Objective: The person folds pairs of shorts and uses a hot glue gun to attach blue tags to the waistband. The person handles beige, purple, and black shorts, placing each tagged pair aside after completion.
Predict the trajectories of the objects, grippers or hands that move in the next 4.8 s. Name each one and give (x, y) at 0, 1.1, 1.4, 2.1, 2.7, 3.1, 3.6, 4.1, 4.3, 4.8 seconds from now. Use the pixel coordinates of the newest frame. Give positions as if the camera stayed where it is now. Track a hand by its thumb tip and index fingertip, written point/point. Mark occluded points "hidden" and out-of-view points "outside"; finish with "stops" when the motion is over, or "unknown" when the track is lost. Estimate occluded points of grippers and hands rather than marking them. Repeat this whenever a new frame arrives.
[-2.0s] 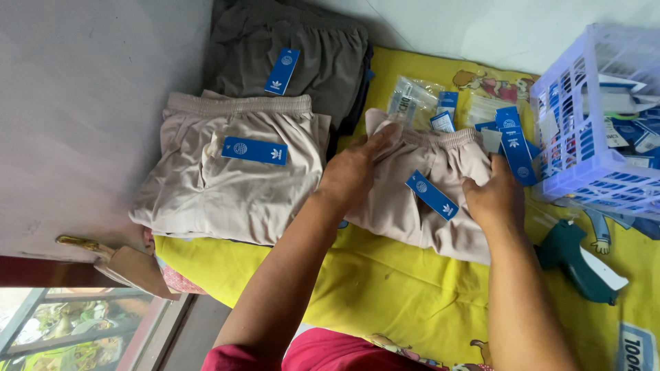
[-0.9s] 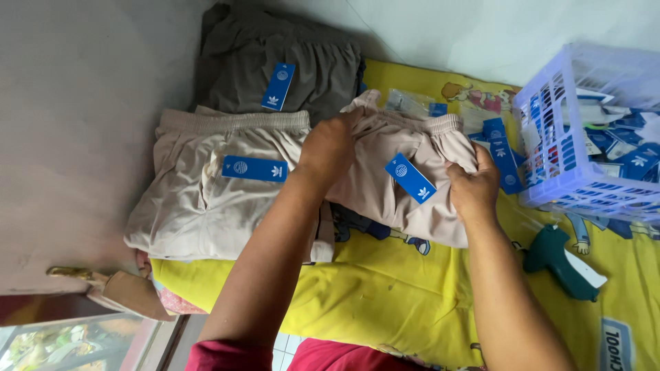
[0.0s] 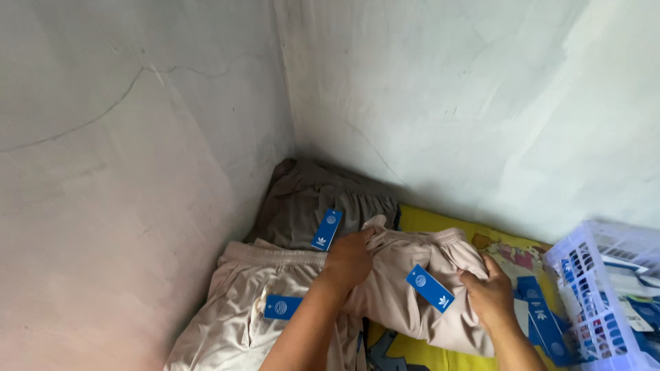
pinkish-beige shorts with blue tag: (418, 283) (333, 226) (327, 214) (322, 212) (328, 213) stops
left hand: (360, 252)/(372, 228) (277, 193)/(283, 170) (287, 173)/(282, 163) (304, 196)/(299, 175) (317, 206)/(304, 185) (317, 205)/(305, 185) (319, 207)/(313, 187) (321, 208)/(313, 187) (316, 192)/(313, 177) (327, 200)/(318, 181)
right hand: (461, 274)/(471, 254) (360, 211)/(367, 202) (351, 199)/(371, 184) (327, 210)/(338, 184) (331, 221)/(346, 197) (332, 221)/(347, 196) (325, 225)/(345, 196) (327, 224)/(346, 196) (321, 208)/(333, 181) (318, 217)/(329, 193)

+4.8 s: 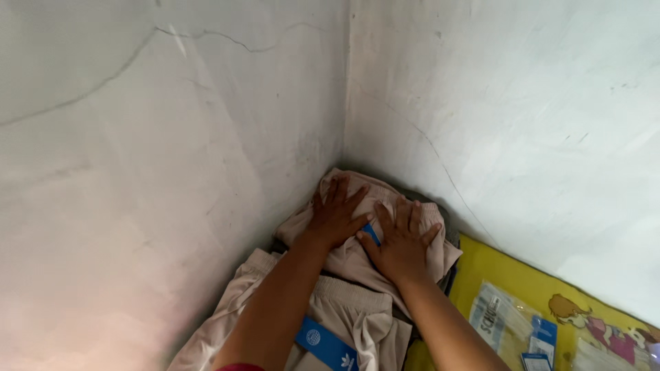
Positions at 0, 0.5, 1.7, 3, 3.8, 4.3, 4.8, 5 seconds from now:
left hand: (374, 215)/(366, 187) (372, 216)/(367, 186) (356, 233)/(368, 211) (299, 332)/(283, 292) outside/(275, 336) outside/(281, 341) outside/(284, 338) outside/(261, 350)
right hand: (360, 234)/(378, 205) (360, 233)/(381, 204) (369, 228)/(396, 198) outside/(315, 314) outside/(300, 359) outside/(315, 358) outside/(333, 368) outside

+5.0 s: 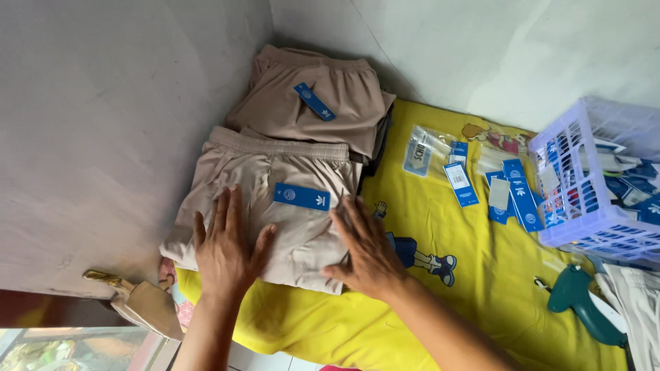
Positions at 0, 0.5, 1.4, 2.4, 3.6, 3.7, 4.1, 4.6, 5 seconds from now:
left hand: (276, 227)/(234, 186) (412, 301)/(405, 250) (487, 340)/(498, 266) (554, 330)/(560, 310) outside outside outside outside outside
right hand: (319, 266)/(330, 210) (426, 291)/(441, 250) (530, 316)/(539, 301) outside outside outside outside outside outside

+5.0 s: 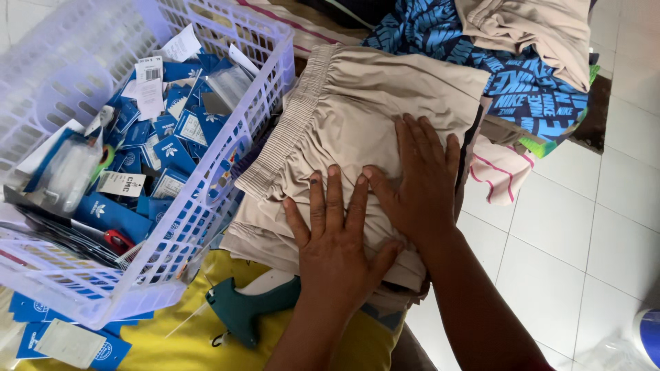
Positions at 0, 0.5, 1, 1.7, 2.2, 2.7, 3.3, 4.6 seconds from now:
left hand: (399, 243)/(364, 176) (399, 244)/(365, 177) (396, 244)/(359, 178) (394, 242)/(358, 178) (395, 243)/(358, 179) (396, 241)/(357, 178) (395, 240)/(358, 176) (377, 246)/(354, 189)
right hand: (370, 168)/(400, 120) (373, 168)/(404, 120) (382, 170)/(409, 121) (382, 170)/(409, 120) (380, 170)/(411, 121) (381, 170)/(410, 121) (382, 169)/(412, 121) (375, 182)/(391, 145)

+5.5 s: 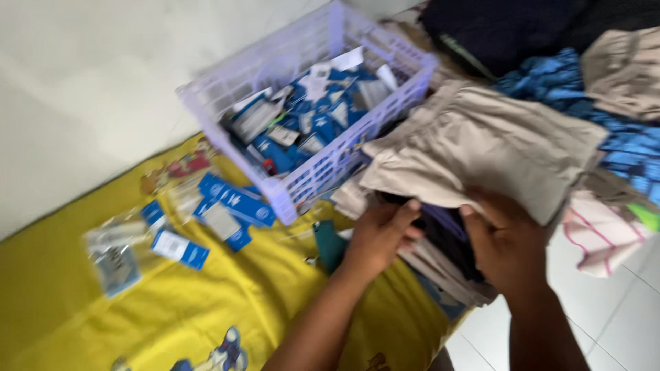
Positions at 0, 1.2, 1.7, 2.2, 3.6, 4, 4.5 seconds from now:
light beige shorts: (480, 155) (405, 240) (339, 320) (295, 339) outside stops
left hand: (413, 204)/(419, 216) (318, 268)/(314, 261) (254, 349)/(264, 337) outside (170, 357)/(166, 346) (166, 365)/(159, 352) (170, 365)/(172, 353)
right hand: (468, 210)/(467, 194) (343, 336)/(335, 309) (344, 303)/(347, 282) (342, 296)/(363, 242) (160, 368)/(194, 343) (190, 328)/(189, 329) (191, 323)/(197, 324)

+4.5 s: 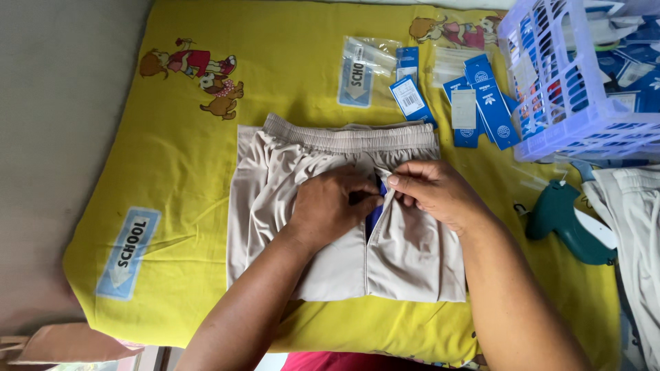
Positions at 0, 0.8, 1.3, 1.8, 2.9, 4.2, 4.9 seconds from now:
blue tag with barcode label: (411, 102) (411, 102) (411, 100) (408, 101) (398, 152) (397, 159) (398, 160)
left hand: (376, 200)/(378, 192) (375, 193)/(377, 190) (367, 186)/(369, 182) (374, 190)/(376, 188) (373, 193)/(374, 181) (368, 192)/(359, 160) (368, 193)/(356, 157)
right hand: (390, 180)/(388, 185) (385, 183)/(382, 181) (425, 113)/(432, 103) (410, 119)/(422, 111) (383, 162)/(391, 166) (381, 173)/(383, 174) (381, 172)/(384, 174)

